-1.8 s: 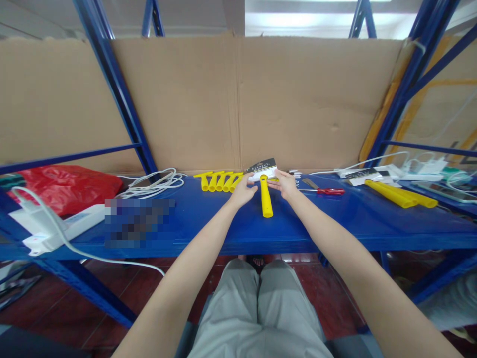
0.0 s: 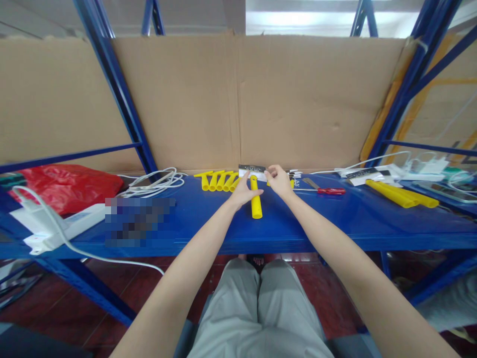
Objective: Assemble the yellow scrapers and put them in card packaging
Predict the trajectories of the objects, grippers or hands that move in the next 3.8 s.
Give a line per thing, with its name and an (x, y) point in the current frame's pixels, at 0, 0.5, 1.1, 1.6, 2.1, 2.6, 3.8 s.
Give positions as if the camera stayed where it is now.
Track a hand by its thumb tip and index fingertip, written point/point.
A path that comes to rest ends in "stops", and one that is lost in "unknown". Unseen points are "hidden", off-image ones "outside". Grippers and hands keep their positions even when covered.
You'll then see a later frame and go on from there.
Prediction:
assembled yellow scraper: (256, 198) (262, 203) (297, 177) hidden hidden hidden hidden
black and white card sleeve: (253, 172) (254, 166) (271, 155) (332, 165) (382, 172) (378, 176) (376, 173)
left hand: (264, 192)/(251, 169) (267, 195)/(253, 166) (270, 195)/(259, 166) (266, 197)/(268, 178) (268, 199)/(271, 179) (267, 199)/(269, 179) (265, 195)/(272, 195)
right hand: (264, 174)/(265, 170) (256, 185)/(253, 175) (277, 169)/(273, 165) unknown

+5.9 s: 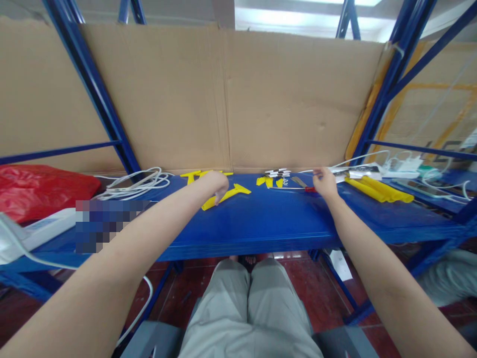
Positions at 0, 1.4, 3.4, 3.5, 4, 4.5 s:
metal scraper blade: (299, 182) (299, 182) hidden (298, 178) (282, 168) (256, 180)
left hand: (231, 202)/(228, 192) (243, 198)/(247, 192) (243, 198)/(247, 193) (243, 198)/(248, 192) (245, 198)/(248, 193) (244, 194)/(247, 187)
right hand: (314, 175)/(310, 171) (297, 184)/(304, 183) unknown

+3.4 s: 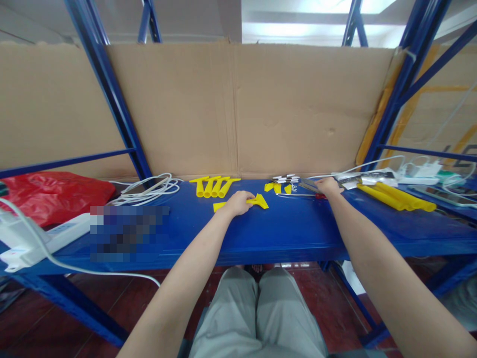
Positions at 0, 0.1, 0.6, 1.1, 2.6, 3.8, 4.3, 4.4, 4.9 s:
metal scraper blade: hidden (309, 184) (293, 175) (265, 186) (263, 190) (267, 194) (273, 200) stops
left hand: (251, 204)/(255, 199) (251, 204)/(256, 198) (254, 204)/(256, 199) (252, 200)/(256, 193) (253, 197)/(257, 190) (256, 201)/(265, 196) (262, 202)/(272, 197) stops

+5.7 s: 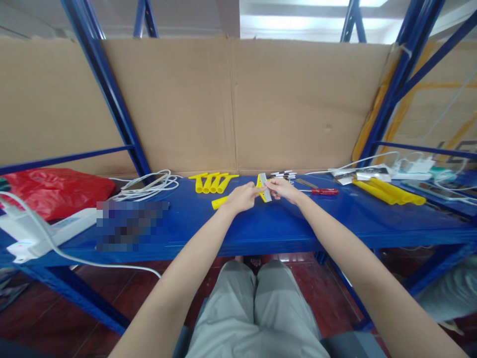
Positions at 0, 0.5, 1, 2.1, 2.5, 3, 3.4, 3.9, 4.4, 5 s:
metal scraper blade: (265, 188) (260, 182) (263, 186) (269, 194) (270, 193) (270, 193) (269, 194) (263, 194) (261, 197) (262, 198)
left hand: (255, 193)/(265, 188) (252, 191)/(261, 185) (253, 192)/(262, 187) (260, 198)/(269, 195) (260, 197)/(270, 194) (260, 198)/(269, 195) (259, 198)/(267, 195) (255, 198)/(261, 194) (254, 201)/(259, 197) (254, 202)/(258, 198)
right hand: (261, 182)/(267, 189) (259, 192)/(263, 194) (259, 194)/(265, 197) (261, 184)/(266, 189) (262, 184)/(268, 188) (263, 184)/(267, 189) (264, 185)/(265, 189) (290, 180)/(285, 180) (286, 184)/(285, 181) (286, 187)/(285, 181)

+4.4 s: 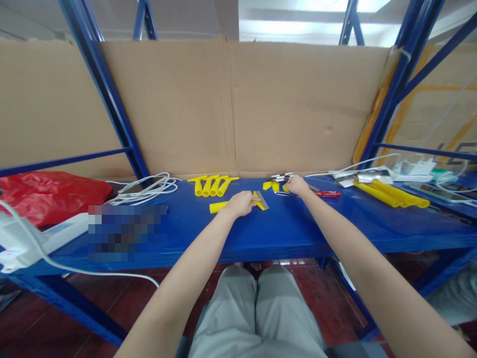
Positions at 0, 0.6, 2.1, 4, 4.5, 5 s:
yellow plastic clamp plate: (285, 188) (286, 188) (273, 167) (261, 202) (265, 195) (263, 190)
left hand: (255, 204)/(260, 200) (255, 205)/(259, 201) (256, 204)/(260, 202) (253, 204)/(259, 201) (257, 197)/(263, 196) (255, 193)/(263, 190)
right hand: (287, 186)/(286, 184) (287, 190)/(286, 184) (279, 167)/(278, 169) (257, 194)/(265, 194) (258, 186)/(262, 189) (258, 181)/(261, 186)

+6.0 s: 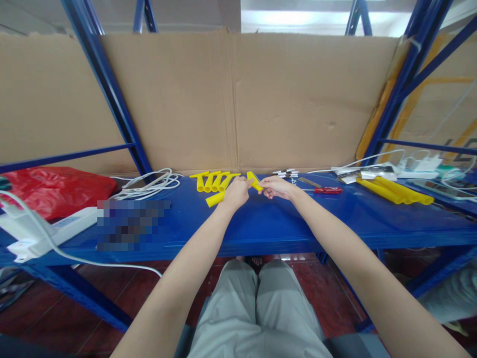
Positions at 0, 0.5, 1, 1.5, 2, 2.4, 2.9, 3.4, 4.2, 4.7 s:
yellow scraper handle: (233, 193) (233, 195) (233, 195) (235, 197) (241, 197) stops
yellow plastic clamp plate: (254, 182) (256, 187) (256, 188) (257, 189) (266, 193) (268, 196) stops
left hand: (247, 186)/(253, 181) (249, 191)/(257, 184) (248, 191)/(257, 183) (250, 192)/(258, 185) (258, 195)/(266, 190) (260, 197)/(268, 193) (261, 199)/(268, 195) stops
right hand: (256, 185)/(258, 187) (256, 194)/(260, 193) (254, 195)/(261, 193) (255, 196)/(262, 196) (293, 183)/(292, 184) (296, 183)/(292, 184) (296, 184)/(292, 187) (292, 187)/(289, 188) (269, 189)/(268, 192) (268, 189)/(266, 192)

